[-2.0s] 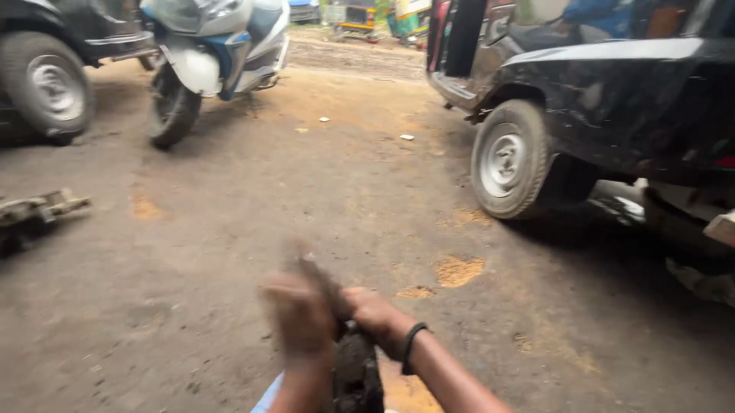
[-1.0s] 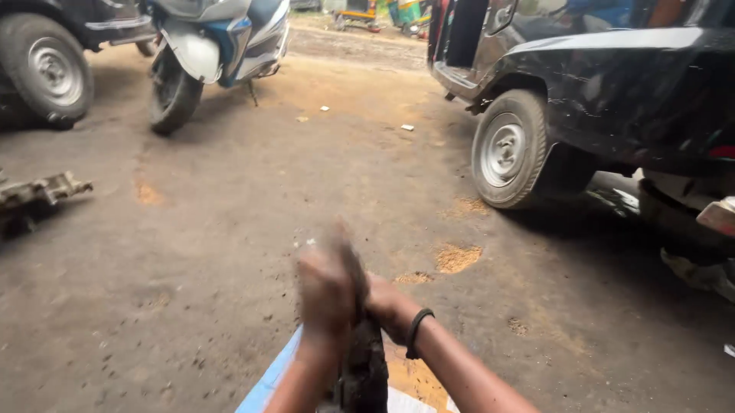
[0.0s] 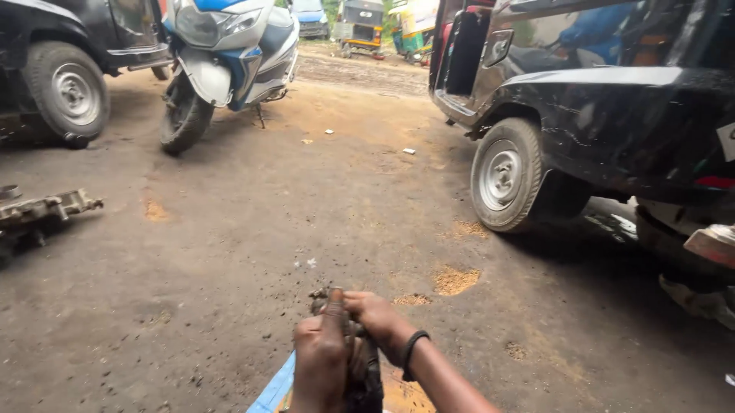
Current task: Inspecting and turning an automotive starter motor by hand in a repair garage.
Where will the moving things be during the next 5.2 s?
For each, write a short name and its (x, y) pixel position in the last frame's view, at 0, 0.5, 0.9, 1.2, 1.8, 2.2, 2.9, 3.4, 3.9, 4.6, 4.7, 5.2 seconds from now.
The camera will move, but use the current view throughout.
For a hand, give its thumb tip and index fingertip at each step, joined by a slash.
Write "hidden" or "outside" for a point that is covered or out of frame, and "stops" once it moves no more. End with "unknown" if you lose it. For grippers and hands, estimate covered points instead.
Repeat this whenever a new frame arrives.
greasy dark metal housing: (362, 373) (355, 370) (363, 372) (360, 378) (358, 370) (370, 380) (379, 376) (397, 379) (376, 382) (367, 375) (364, 374) (379, 384)
flat metal scraper blade: (340, 305) (321, 306) (345, 296) (335, 308) (305, 331) (345, 340) (344, 330) (350, 325) (357, 321) (348, 327) hidden hidden
left hand: (337, 295)/(350, 337) (295, 268)/(324, 294) (315, 260)/(342, 301) (317, 254)/(339, 304) (266, 277)/(293, 280) (309, 284)/(322, 286) (320, 294)/(337, 296) (332, 316)/(353, 321) (330, 262)/(357, 271) (318, 280)/(344, 288) (328, 278)/(354, 285) (340, 284)/(364, 294)
right hand: (341, 301)/(329, 309) (335, 301)/(331, 313) (338, 302)/(331, 317) (339, 305)/(327, 314) (348, 305)/(337, 324) (354, 316)/(340, 324) (365, 303)/(350, 319) (361, 303)/(352, 322) (355, 302)/(342, 311) (345, 284)/(330, 295) (350, 292)/(343, 303) (360, 308)/(359, 318)

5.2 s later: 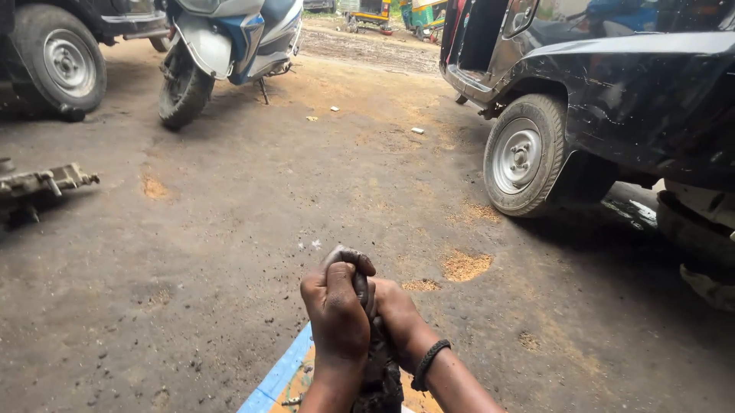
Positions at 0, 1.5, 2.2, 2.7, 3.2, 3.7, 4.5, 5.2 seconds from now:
greasy dark metal housing: (381, 369) (383, 366) (388, 368) (329, 345) (378, 353) (363, 346) (356, 332) (309, 403)
flat metal scraper blade: hidden hidden hidden hidden hidden (344, 359) (358, 359) (258, 357)
left hand: (343, 265)/(369, 277) (345, 270)/(368, 284) (352, 293)/(374, 303) (374, 311)/(394, 325) (334, 308)/(346, 309) (362, 365)/(360, 349) (372, 369)/(374, 355) (274, 352)/(272, 366)
right hand: (363, 291)/(362, 302) (383, 270)/(371, 292) (405, 263)/(379, 292) (397, 262)/(383, 290) (400, 266)/(377, 293) (391, 262)/(370, 290) (385, 265)/(365, 297) (275, 291)/(269, 339)

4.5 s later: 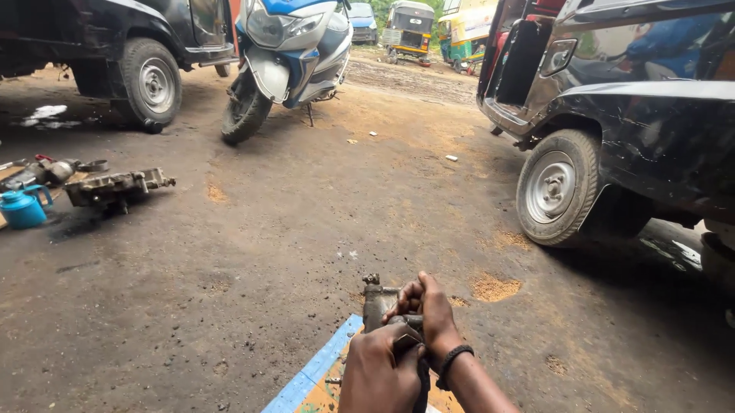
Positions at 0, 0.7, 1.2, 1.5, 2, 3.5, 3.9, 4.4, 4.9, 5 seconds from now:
greasy dark metal housing: (396, 327) (360, 376) (343, 381) (340, 374) (329, 343) (359, 366) (353, 377) (364, 372) stops
flat metal scraper blade: (404, 342) (323, 332) (293, 335) (288, 334) hidden (343, 308) (343, 326) (334, 316) (356, 306) (361, 308)
left hand: (416, 351)/(418, 340) (336, 329)/(332, 341) (313, 337)/(303, 355) (308, 336)/(299, 358) (350, 352)/(340, 343) (321, 335)/(335, 326) (324, 357)/(326, 345) (344, 327)/(339, 334) (344, 329)/(354, 329) (344, 333)/(356, 323)
right hand: (424, 271)/(407, 297) (338, 280)/(327, 322) (315, 286)/(305, 325) (326, 276)/(310, 316) (331, 275)/(321, 308) (361, 276)/(351, 309) (353, 289)/(342, 310) (366, 280)/(351, 305) (364, 283)/(360, 304) (358, 291)/(359, 307)

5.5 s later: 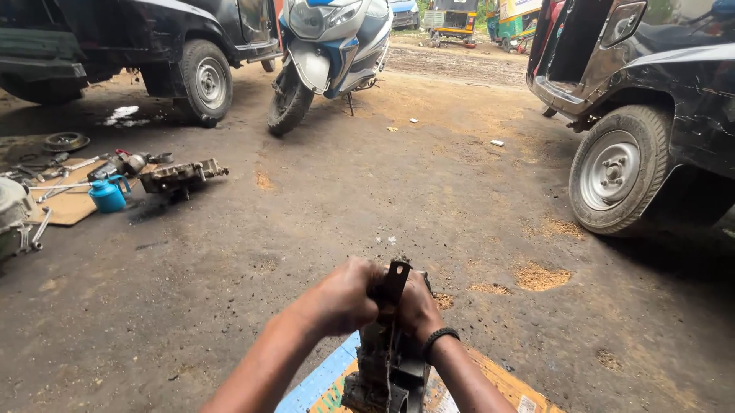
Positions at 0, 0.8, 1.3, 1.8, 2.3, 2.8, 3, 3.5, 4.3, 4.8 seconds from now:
greasy dark metal housing: (388, 361) (393, 359) (407, 349) (400, 354) (415, 338) (422, 338) (420, 338) (410, 323) (414, 330) (417, 339)
flat metal scraper blade: (394, 285) (401, 285) (385, 306) (390, 301) (389, 320) (394, 297) (380, 312) hidden hidden hidden
left hand: (377, 309)/(387, 303) (400, 318)/(404, 306) (406, 316)/(407, 306) (407, 319)/(409, 319) (402, 327)/(403, 317) (405, 290)/(409, 284) (391, 305)/(395, 301) (395, 346)/(375, 318) (382, 330)/(380, 323) (377, 319)/(381, 315)
right hand: (387, 281)/(381, 290) (392, 287)/(384, 291) (411, 265)/(392, 286) (414, 269)/(401, 286) (433, 261)/(413, 276) (433, 265)/(416, 280) (437, 265)/(417, 278) (440, 269)/(422, 293) (439, 270)/(428, 296) (438, 271)/(429, 293)

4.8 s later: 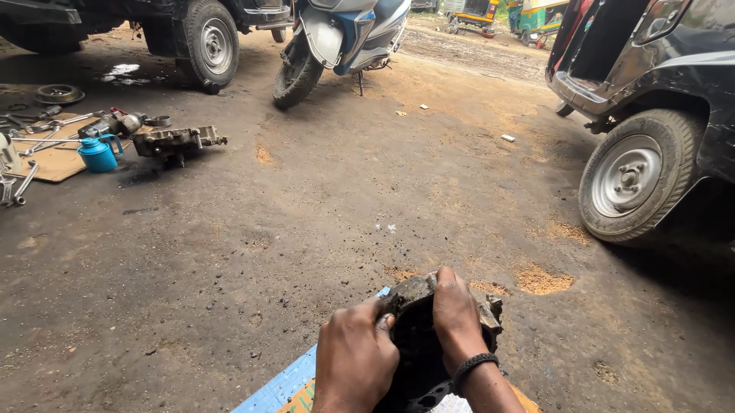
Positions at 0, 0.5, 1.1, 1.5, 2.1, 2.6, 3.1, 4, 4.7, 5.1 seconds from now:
greasy dark metal housing: (418, 342) (419, 345) (420, 338) (435, 339) (437, 351) (429, 362) (421, 364) (427, 354) (443, 350) (431, 354)
flat metal scraper blade: hidden (387, 301) (349, 314) (365, 311) (386, 307) (405, 304) (405, 312) hidden (428, 340) (383, 311)
left hand: (379, 320)/(383, 315) (399, 310)/(398, 321) (377, 335)/(363, 321) (396, 338)/(389, 337) (396, 327)/(395, 324) (392, 320)/(388, 317) (390, 324)/(389, 320) (379, 337)/(381, 329) (425, 338)/(418, 345) (396, 328)/(384, 322)
right hand: (448, 272)/(435, 294) (449, 273)/(433, 296) (438, 263)/(438, 294) (438, 282)/(428, 298) (445, 288)/(419, 291) (445, 286)/(417, 294) (444, 288)/(414, 287) (452, 281)/(419, 281) (465, 279)/(431, 276) (456, 280)/(424, 278)

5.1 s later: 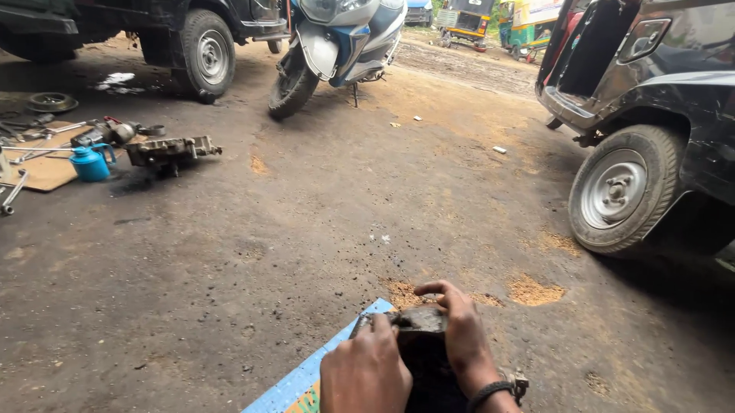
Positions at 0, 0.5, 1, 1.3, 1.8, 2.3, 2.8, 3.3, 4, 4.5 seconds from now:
greasy dark metal housing: (427, 365) (421, 366) (435, 370) (415, 368) (418, 373) (412, 373) (414, 367) (420, 372) (409, 366) (416, 372)
flat metal scraper blade: (379, 322) (377, 323) (363, 333) (377, 322) (385, 317) (393, 312) (398, 303) (392, 304) (385, 307) hidden
left hand: (392, 339)/(381, 333) (376, 336)/(365, 343) (395, 352)/(384, 346) (383, 331)/(371, 341) (380, 338)/(382, 334) (395, 322)/(377, 326) (369, 324)/(376, 319) (386, 333)/(381, 330) (370, 325)/(364, 323) (383, 335)/(379, 325)

